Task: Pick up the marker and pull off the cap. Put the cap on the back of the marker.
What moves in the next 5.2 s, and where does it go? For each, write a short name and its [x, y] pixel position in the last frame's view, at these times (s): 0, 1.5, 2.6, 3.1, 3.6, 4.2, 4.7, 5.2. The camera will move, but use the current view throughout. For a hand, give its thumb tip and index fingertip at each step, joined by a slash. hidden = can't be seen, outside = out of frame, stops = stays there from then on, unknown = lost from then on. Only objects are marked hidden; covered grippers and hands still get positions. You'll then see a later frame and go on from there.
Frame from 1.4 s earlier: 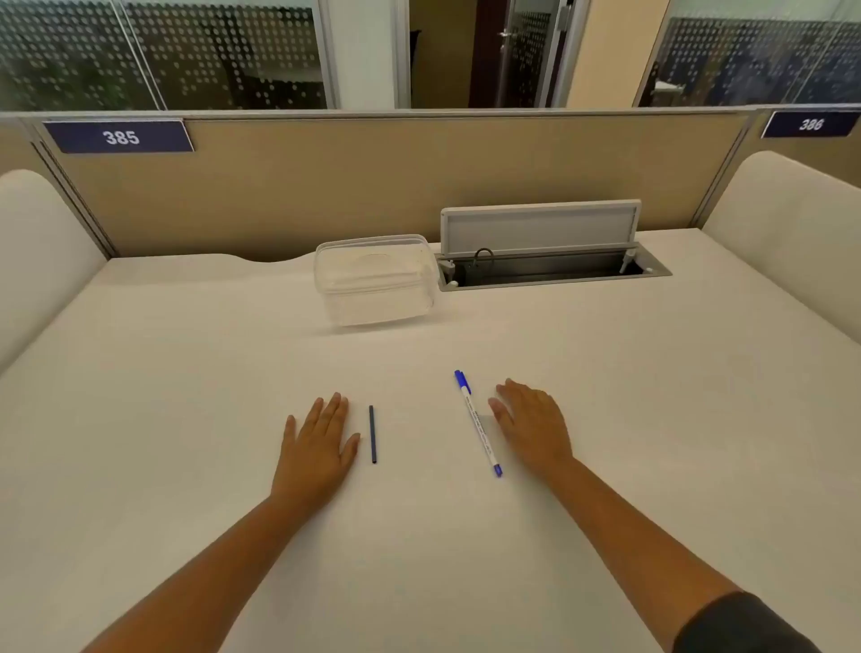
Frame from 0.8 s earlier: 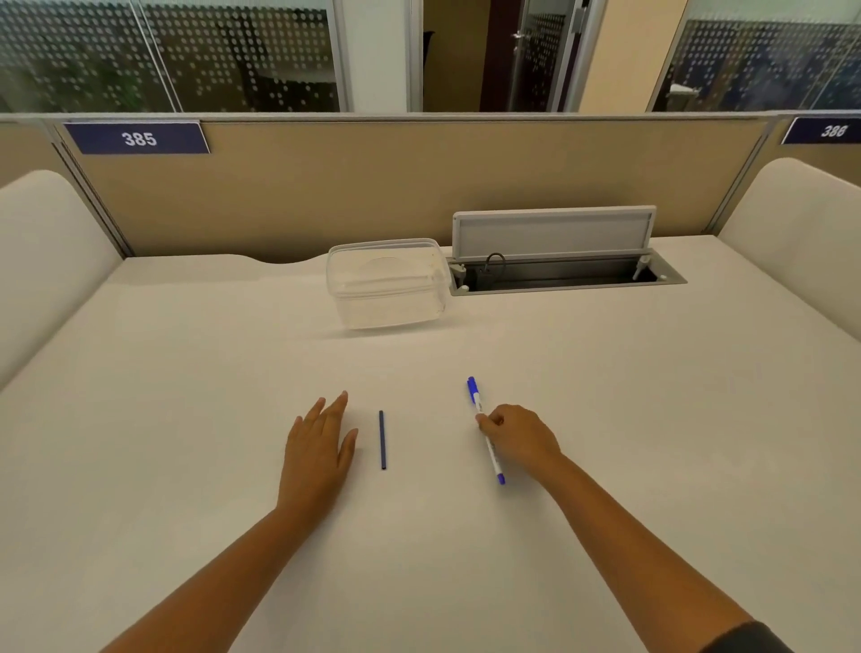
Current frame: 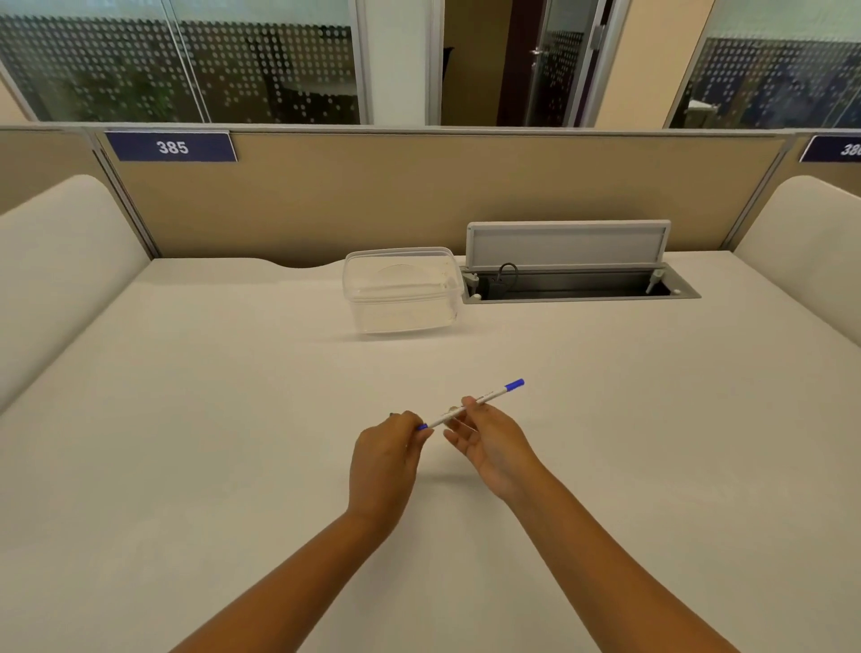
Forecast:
white marker with blue cap: [472, 405] [500, 400] [457, 448] [449, 449] [426, 389] [456, 448] [452, 448] [428, 402]
small blue end plug: [422, 427] hidden [426, 357] hidden hidden hidden [411, 371] hidden
left hand: [428, 426]/[421, 436] [456, 424]/[459, 459] [422, 348]/[461, 350] [414, 359]/[436, 374] [409, 360]/[434, 365] [409, 370]/[428, 377] [404, 368]/[425, 360] [401, 369]/[407, 367]
right hand: [464, 399]/[454, 405] [502, 385]/[486, 400] [429, 382]/[428, 404] [428, 381]/[423, 412] [428, 394]/[421, 387] [420, 393]/[416, 421] [426, 387]/[424, 415] [428, 399]/[421, 406]

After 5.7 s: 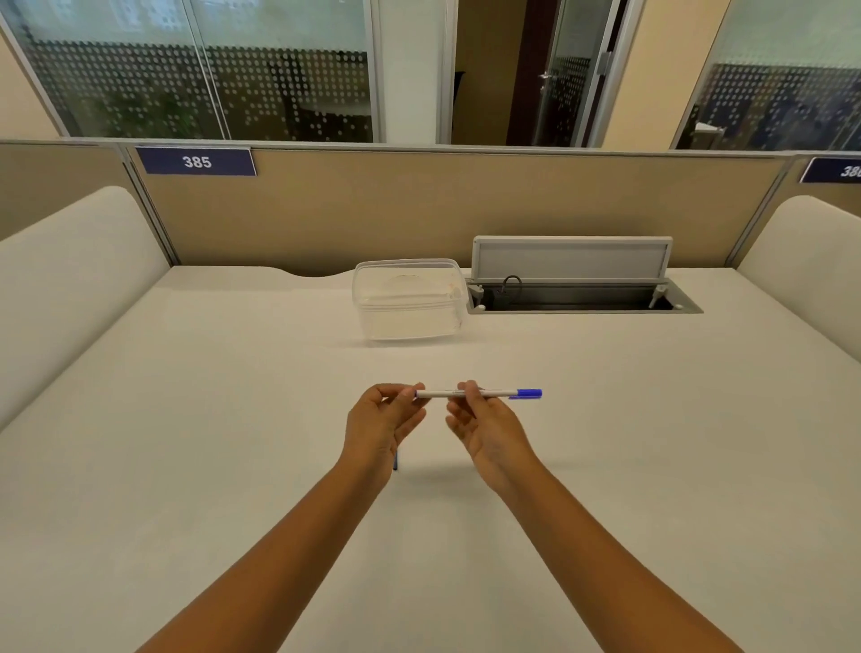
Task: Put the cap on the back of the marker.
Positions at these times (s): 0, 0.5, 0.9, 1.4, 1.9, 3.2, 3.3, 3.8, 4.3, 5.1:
white marker with blue cap: [476, 394] [472, 388] [471, 388] [470, 388] [481, 384] [472, 394] [473, 397] [486, 402] [482, 406] [470, 416]
small blue end plug: hidden hidden [408, 408] [421, 406] [435, 403] [422, 420] [422, 425] hidden hidden hidden
left hand: [410, 387]/[412, 387] [410, 392]/[417, 397] [411, 409]/[418, 401] [414, 415]/[422, 415] [434, 405]/[432, 409] [415, 403]/[423, 438] [416, 401]/[425, 440] [440, 421]/[431, 434] [432, 427]/[430, 439] [429, 444]/[432, 471]
right hand: [466, 382]/[452, 386] [464, 381]/[460, 377] [459, 383]/[457, 378] [459, 381]/[456, 381] [475, 377]/[467, 378] [464, 387]/[458, 389] [465, 390]/[459, 391] [472, 399]/[468, 401] [471, 399]/[466, 402] [463, 409]/[456, 413]

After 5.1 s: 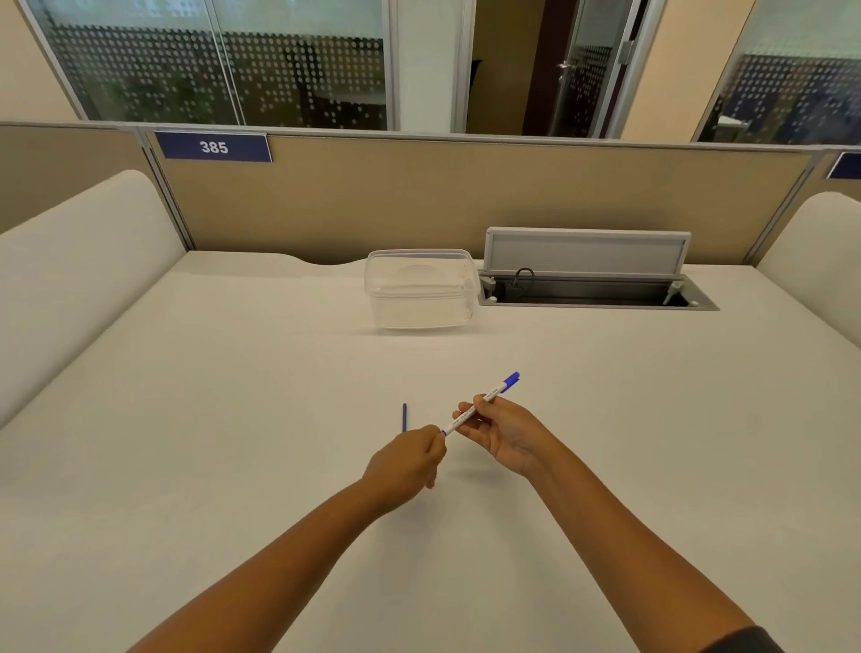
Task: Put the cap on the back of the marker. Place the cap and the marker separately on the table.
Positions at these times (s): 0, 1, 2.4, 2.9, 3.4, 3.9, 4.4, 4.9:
white marker with blue cap: [480, 405] [492, 393] [498, 388] [499, 390] [508, 389] [513, 400] [572, 385] [544, 394]
small blue end plug: hidden hidden hidden hidden hidden hidden [476, 461] [496, 453]
left hand: [439, 432]/[441, 458] [448, 413]/[457, 443] [472, 431]/[493, 454] [473, 431]/[495, 454] [478, 418]/[481, 434] [478, 430]/[483, 451] [474, 461]/[470, 488] [497, 450]/[478, 465]
right hand: [474, 399]/[466, 402] [485, 385]/[478, 388] [475, 406]/[472, 407] [482, 407]/[477, 403] [485, 397]/[483, 387] [496, 404]/[485, 399] [551, 391]/[544, 388] [523, 410]/[524, 411]

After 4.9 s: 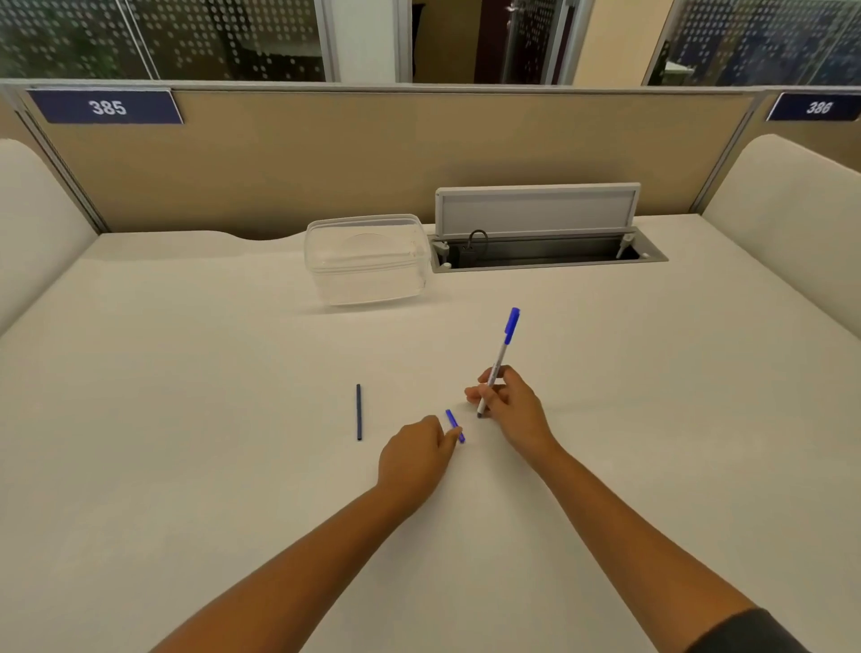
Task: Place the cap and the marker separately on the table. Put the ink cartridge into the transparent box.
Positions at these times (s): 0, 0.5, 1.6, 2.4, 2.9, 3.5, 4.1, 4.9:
white marker with blue cap: [499, 362] [501, 310] [342, 370] [311, 393] [313, 391] [314, 392] [312, 391] [301, 384]
dark blue ink cartridge: [480, 415] [476, 391] [464, 381] [461, 382] [422, 339] [380, 257] [379, 269] [379, 269]
dark blue ink cartridge: [359, 412] [359, 412] [359, 412] [359, 412] [359, 412] [359, 412] [360, 402] [337, 419]
left hand: [456, 423]/[437, 440] [442, 406]/[440, 409] [345, 364]/[353, 364] [318, 388]/[323, 392] [322, 384]/[328, 390] [321, 382]/[327, 390] [321, 381]/[325, 390] [308, 373]/[317, 379]
right hand: [479, 380]/[480, 381] [480, 332]/[478, 325] [460, 395]/[478, 399] [474, 401]/[489, 412] [427, 354]/[438, 363] [383, 263]/[389, 274] [355, 427]/[362, 415] [356, 434]/[361, 414]

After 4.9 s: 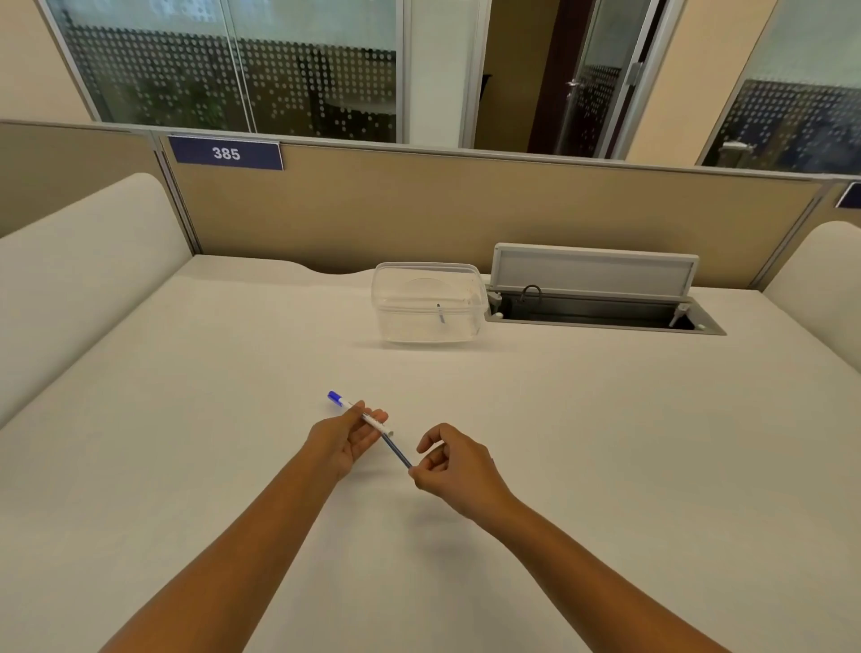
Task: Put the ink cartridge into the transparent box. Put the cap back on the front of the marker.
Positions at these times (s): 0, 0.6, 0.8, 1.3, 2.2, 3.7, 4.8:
white marker with blue cap: [359, 413] [365, 405] [371, 404] [389, 410] [382, 406] [391, 398] [404, 387]
small blue end plug: [497, 477] [497, 477] [497, 477] [497, 477] [448, 444] [433, 425] [458, 413]
dark blue ink cartridge: [398, 452] [412, 446] [415, 439] [418, 424] hidden hidden hidden
left hand: [366, 403]/[374, 410] [372, 398]/[380, 405] [377, 398]/[387, 406] [392, 403]/[395, 408] [388, 402]/[395, 407] [400, 395]/[405, 397] [412, 382]/[420, 386]
right hand: [410, 470]/[417, 451] [421, 467]/[432, 448] [425, 446]/[438, 429] [471, 385]/[476, 404] [449, 458]/[459, 461] [434, 429]/[440, 432] [458, 419]/[457, 411]

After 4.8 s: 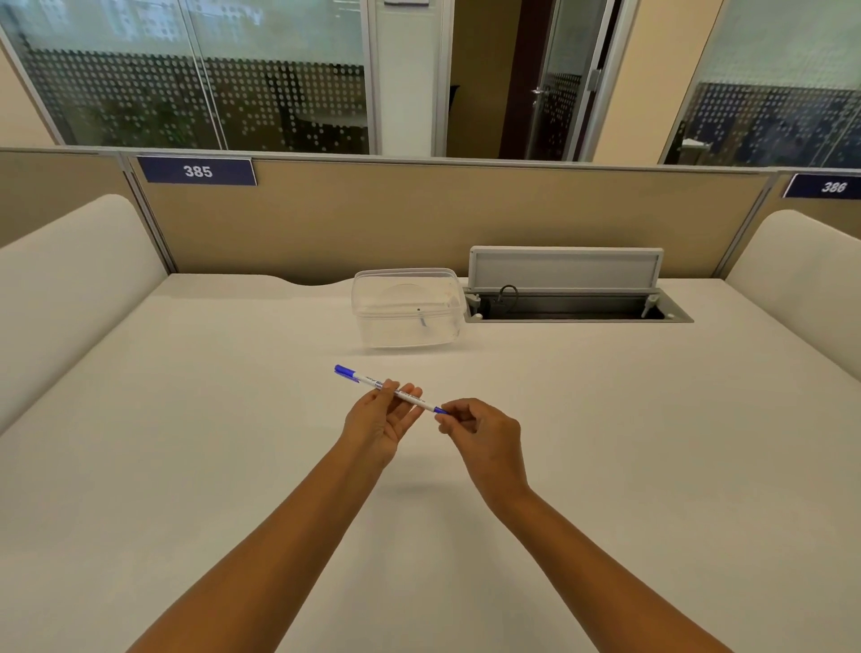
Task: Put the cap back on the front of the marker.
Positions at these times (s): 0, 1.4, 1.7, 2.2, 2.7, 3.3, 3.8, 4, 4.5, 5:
white marker with blue cap: [387, 389] [388, 387] [386, 389] [392, 391] [393, 388] [390, 388] [394, 387] [394, 388] [399, 378] [405, 380]
left hand: [395, 385]/[402, 388] [396, 385]/[404, 386] [394, 386]/[402, 386] [400, 385]/[407, 386] [400, 384]/[408, 384] [398, 385]/[406, 387] [394, 384]/[407, 382] [394, 384]/[407, 382] [400, 375]/[412, 375] [409, 376]/[420, 378]
right hand: [441, 417]/[440, 409] [439, 413]/[445, 423] [441, 411]/[445, 423] [444, 413]/[445, 428] [442, 417]/[448, 419] [444, 420]/[447, 419] [449, 418]/[441, 443] [444, 420]/[451, 425] [447, 419]/[452, 425] [451, 430]/[444, 448]

